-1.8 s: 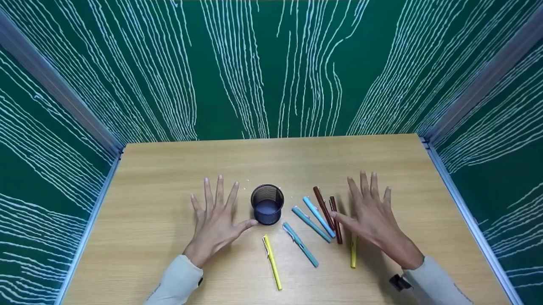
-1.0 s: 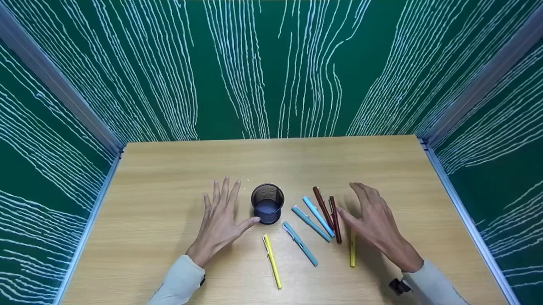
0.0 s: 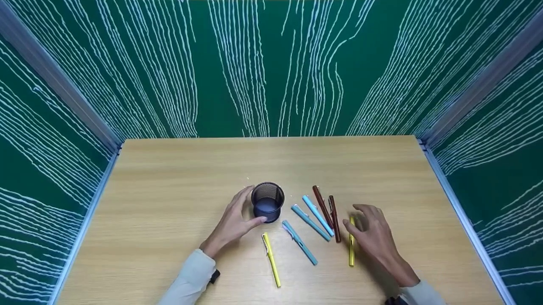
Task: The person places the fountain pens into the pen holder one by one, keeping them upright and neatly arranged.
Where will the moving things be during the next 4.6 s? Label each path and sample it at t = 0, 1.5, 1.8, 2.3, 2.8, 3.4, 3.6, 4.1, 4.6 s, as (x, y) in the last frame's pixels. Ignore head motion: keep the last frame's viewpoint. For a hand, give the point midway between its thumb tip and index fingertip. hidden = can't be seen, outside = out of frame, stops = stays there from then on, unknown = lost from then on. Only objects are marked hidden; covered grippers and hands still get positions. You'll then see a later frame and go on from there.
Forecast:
yellow fountain pen: (352, 241) (353, 241) (353, 240) (357, 231) (357, 220) (348, 210) (343, 208) (329, 199) (322, 191)
right hand: (359, 212) (361, 227) (361, 229) (365, 227) (366, 217) (357, 204) (352, 200) (340, 194) (334, 187)

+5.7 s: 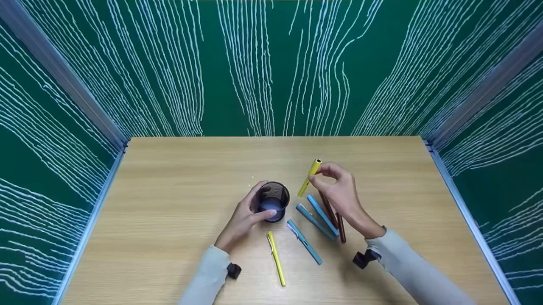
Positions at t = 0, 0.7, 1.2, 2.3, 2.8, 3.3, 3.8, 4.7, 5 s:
yellow fountain pen: (310, 178) (291, 179) (282, 188) (276, 198) stops
right hand: (322, 173) (304, 175) (294, 184) (287, 194) (299, 183) (318, 179) (332, 182) (343, 197) (345, 200)

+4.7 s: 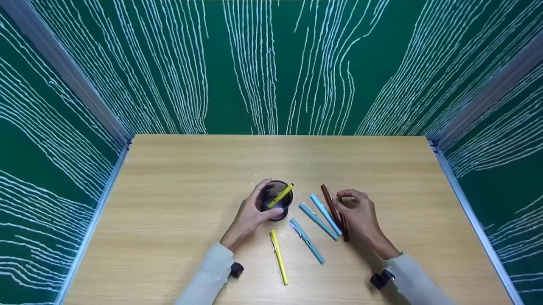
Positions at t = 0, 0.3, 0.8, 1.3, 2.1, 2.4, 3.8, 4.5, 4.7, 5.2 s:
brown fountain pen: (344, 220) (344, 220) (355, 218) (355, 216) (350, 212) (351, 209) (353, 198) (338, 193) (333, 191) (322, 187)
right hand: (346, 197) (348, 199) (351, 204) (350, 204) (352, 206) (353, 205) (357, 188) (349, 187) (344, 186) (335, 182)

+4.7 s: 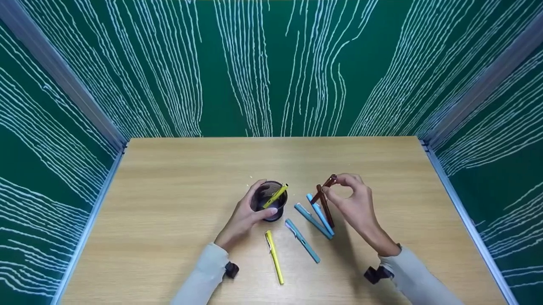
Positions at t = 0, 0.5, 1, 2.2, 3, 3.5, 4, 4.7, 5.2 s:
brown fountain pen: (323, 189) (314, 185) (301, 185) (285, 198) (277, 201) stops
brown fountain pen: (326, 207) (326, 207) (326, 207) (326, 207) (326, 207) (326, 207) (326, 207) (316, 195) (318, 193)
right hand: (337, 186) (327, 181) (317, 179) (299, 194) (300, 196) (313, 197) (328, 198) (332, 194) (332, 196)

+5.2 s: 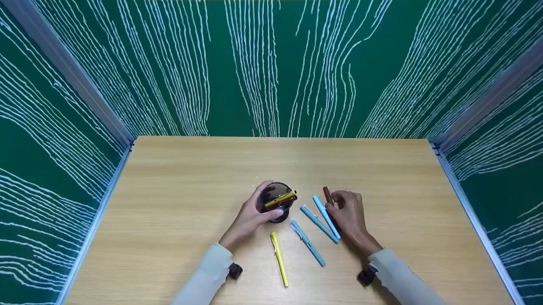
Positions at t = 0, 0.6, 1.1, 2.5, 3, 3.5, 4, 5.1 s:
brown fountain pen: (332, 203) (337, 203) (339, 196) (331, 195) (327, 193) (321, 189) (317, 181) (300, 174)
right hand: (339, 199) (342, 199) (346, 193) (344, 191) (339, 189) (334, 184) (332, 175) (314, 170)

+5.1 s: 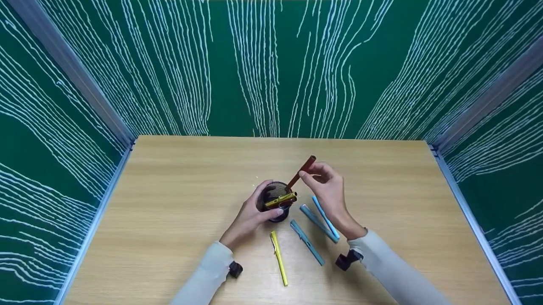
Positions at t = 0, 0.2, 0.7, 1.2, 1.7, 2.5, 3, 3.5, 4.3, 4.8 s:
brown fountain pen: (300, 173) (295, 179) (289, 188) (284, 191) stops
light blue fountain pen: (326, 217) (326, 217) (326, 217) (326, 217) (326, 217) (326, 217) (324, 211) (327, 213) (331, 211) (336, 204)
right hand: (313, 169) (309, 174) (302, 185) (308, 183) (322, 189) (335, 198) (331, 206) (331, 207) (335, 206) (341, 199)

